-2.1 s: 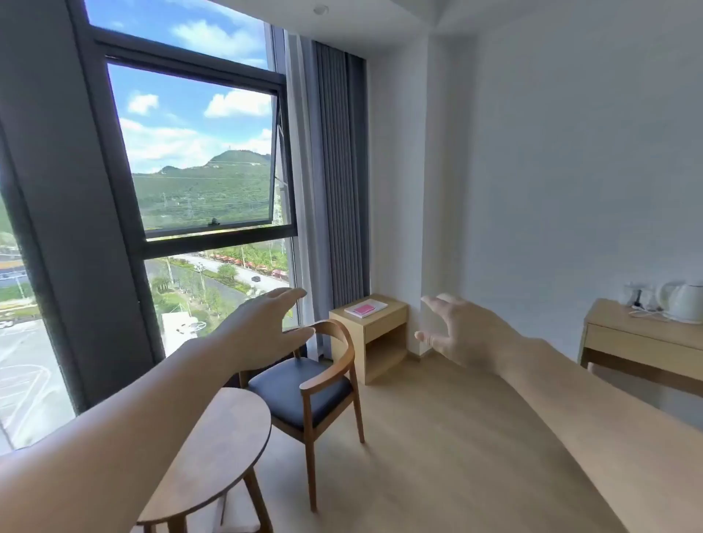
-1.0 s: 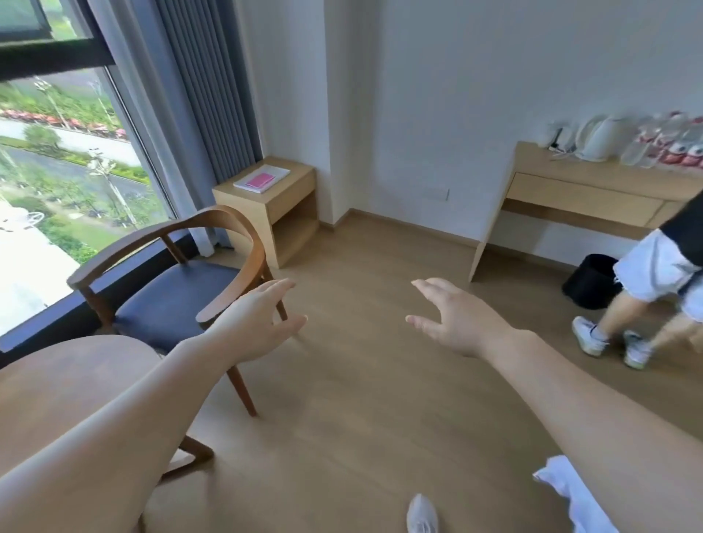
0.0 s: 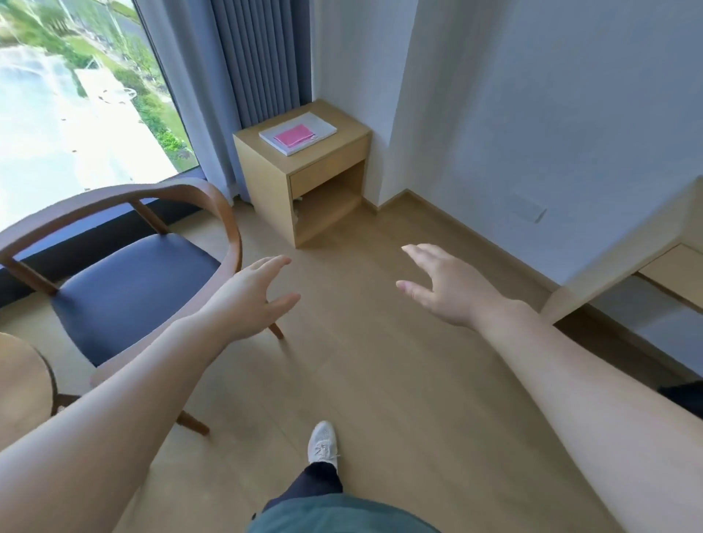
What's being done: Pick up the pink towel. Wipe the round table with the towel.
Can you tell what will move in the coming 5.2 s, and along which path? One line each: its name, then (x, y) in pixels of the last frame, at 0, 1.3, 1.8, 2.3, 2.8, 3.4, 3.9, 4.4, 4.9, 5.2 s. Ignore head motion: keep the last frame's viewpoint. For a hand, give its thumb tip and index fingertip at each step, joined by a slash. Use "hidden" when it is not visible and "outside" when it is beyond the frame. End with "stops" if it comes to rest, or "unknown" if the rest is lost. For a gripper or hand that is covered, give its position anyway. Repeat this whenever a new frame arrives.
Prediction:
pink towel: (294, 135) (294, 135) (294, 135) (294, 135) (294, 135) (294, 137) (295, 126) (269, 52) outside outside
left hand: (300, 292)/(291, 251) (345, 134)/(329, 122) (309, 103)/(296, 96) (302, 95)/(288, 93) (287, 128)/(279, 124) (290, 142)/(277, 134) (280, 130)/(281, 127) (255, 53)/(254, 45) outside outside
right hand: (399, 279)/(404, 242) (398, 105)/(389, 92) (349, 78)/(340, 71) (324, 77)/(313, 75) (307, 116)/(300, 114) (306, 132)/(297, 132) (306, 119)/(301, 121) (284, 55)/(279, 55) outside outside

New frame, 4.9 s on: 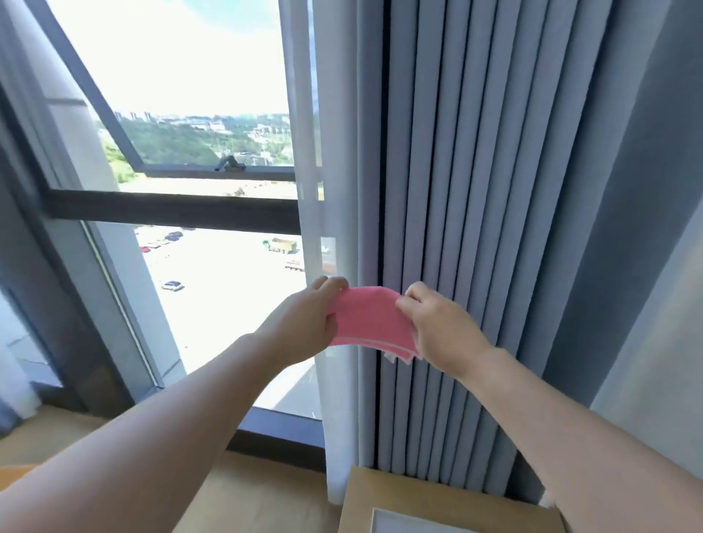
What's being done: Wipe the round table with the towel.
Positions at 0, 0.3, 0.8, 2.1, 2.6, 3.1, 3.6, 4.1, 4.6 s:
pink towel: (369, 319) (318, 293) outside hidden hidden hidden outside outside outside
left hand: (329, 312)/(345, 286) (262, 289)/(282, 245) outside unknown
right hand: (404, 327)/(404, 315) (359, 281)/(350, 268) outside unknown

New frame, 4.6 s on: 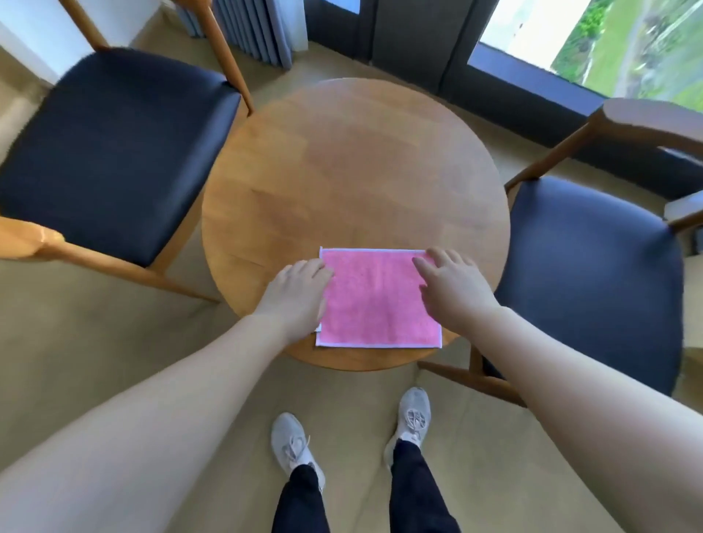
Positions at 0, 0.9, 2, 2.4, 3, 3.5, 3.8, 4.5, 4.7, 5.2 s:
pink towel: (379, 298) (414, 308) (399, 320) (431, 273) (448, 235) (426, 265) (426, 263) (426, 136) (414, 170) (412, 222)
left hand: (325, 292)/(330, 264) (352, 270)/(343, 238) (353, 241)/(347, 212) (352, 240)/(347, 211) (353, 240)/(347, 211) (349, 196)/(345, 169) (346, 191)/(340, 165) stops
right hand: (425, 283)/(416, 256) (382, 318)/(383, 281) (369, 325)/(384, 290) (401, 272)/(415, 240) (419, 228)/(435, 199) (392, 263)/(407, 232) (392, 264)/(406, 232) (396, 131)/(407, 106) (384, 168)/(392, 142) (381, 224)/(388, 195)

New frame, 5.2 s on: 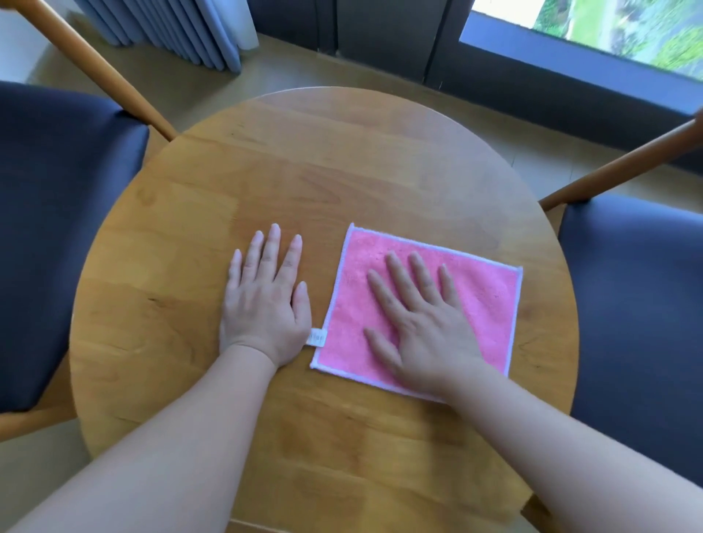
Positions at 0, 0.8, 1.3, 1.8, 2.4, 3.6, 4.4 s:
pink towel: (417, 316) (466, 193) (441, 289) (332, 431) (239, 440) (193, 411) (135, 382)
left hand: (299, 284)/(292, 237) (300, 282)/(292, 235) (296, 282)/(291, 237) (202, 401)/(207, 355) outside/(80, 495) outside/(19, 420) outside
right hand: (368, 327)/(373, 272) (430, 179)/(448, 136) (391, 291)/(403, 236) (280, 460)/(277, 390) (198, 465)/(189, 399) (151, 450)/(142, 385) (83, 438)/(71, 370)

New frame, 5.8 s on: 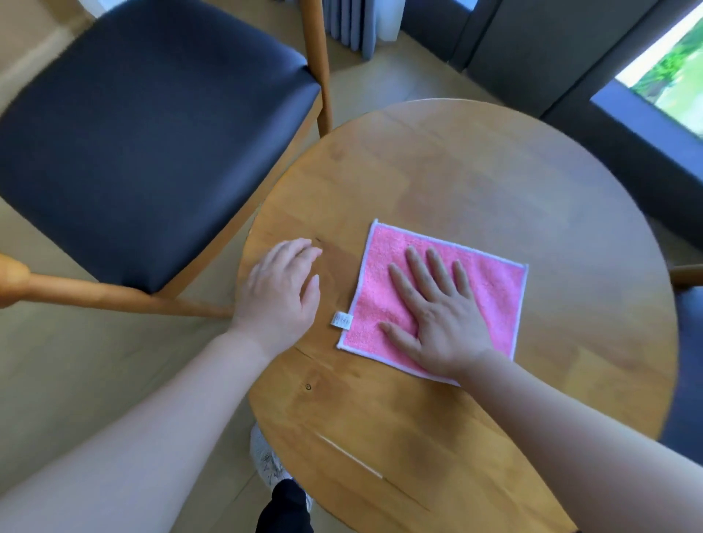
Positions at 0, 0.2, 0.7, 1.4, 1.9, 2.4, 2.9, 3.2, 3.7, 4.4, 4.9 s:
pink towel: (435, 304) (461, 278) (519, 182) (366, 173) (329, 208) (485, 154) (521, 188) (439, 208) (292, 262) (343, 154) (426, 131)
left hand: (311, 277)/(315, 252) (327, 256)/(329, 231) (343, 215)/(344, 192) (246, 212)/(245, 192) (229, 220)/(229, 198) (310, 204)/(307, 183) (327, 218)/(325, 196) (277, 245)/(277, 220) (198, 292)/(202, 268) (227, 241)/(228, 220) (307, 207)/(306, 189)
right hand: (384, 320)/(395, 265) (410, 286)/(423, 234) (472, 171)/(498, 133) (313, 171)/(331, 127) (276, 218)/(284, 169) (440, 138)/(460, 100) (474, 174)/(501, 138) (388, 205)/(411, 161) (237, 287)/(239, 234) (294, 152)/(317, 152) (389, 108)/(404, 110)

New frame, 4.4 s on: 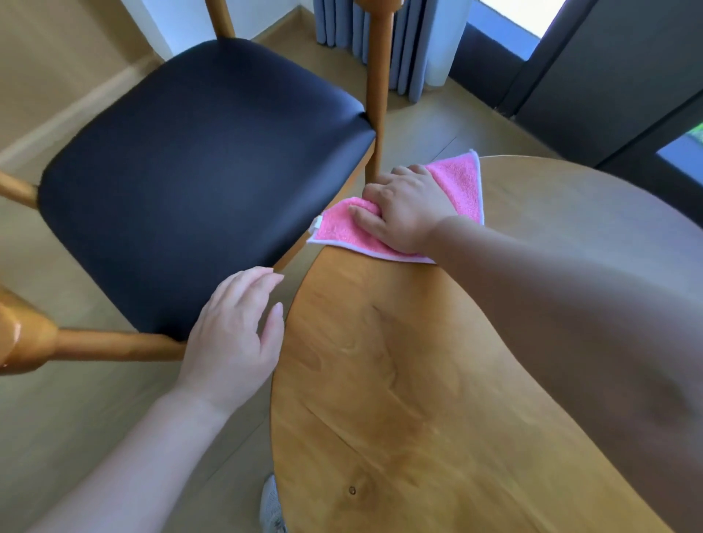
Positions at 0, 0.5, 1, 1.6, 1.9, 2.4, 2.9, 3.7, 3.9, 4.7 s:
pink towel: (404, 209) (497, 188) (592, 207) (689, 275) outside outside outside outside outside outside
left hand: (275, 305)/(277, 278) (367, 271)/(364, 248) (434, 282)/(438, 257) (528, 318)/(522, 291) (565, 344)/(549, 314) (584, 380)/(574, 345) (578, 471)/(583, 430) outside outside outside
right hand: (353, 205)/(374, 204) (459, 164)/(471, 164) (563, 172)/(571, 171) (667, 232)/(682, 233) outside outside outside outside outside outside

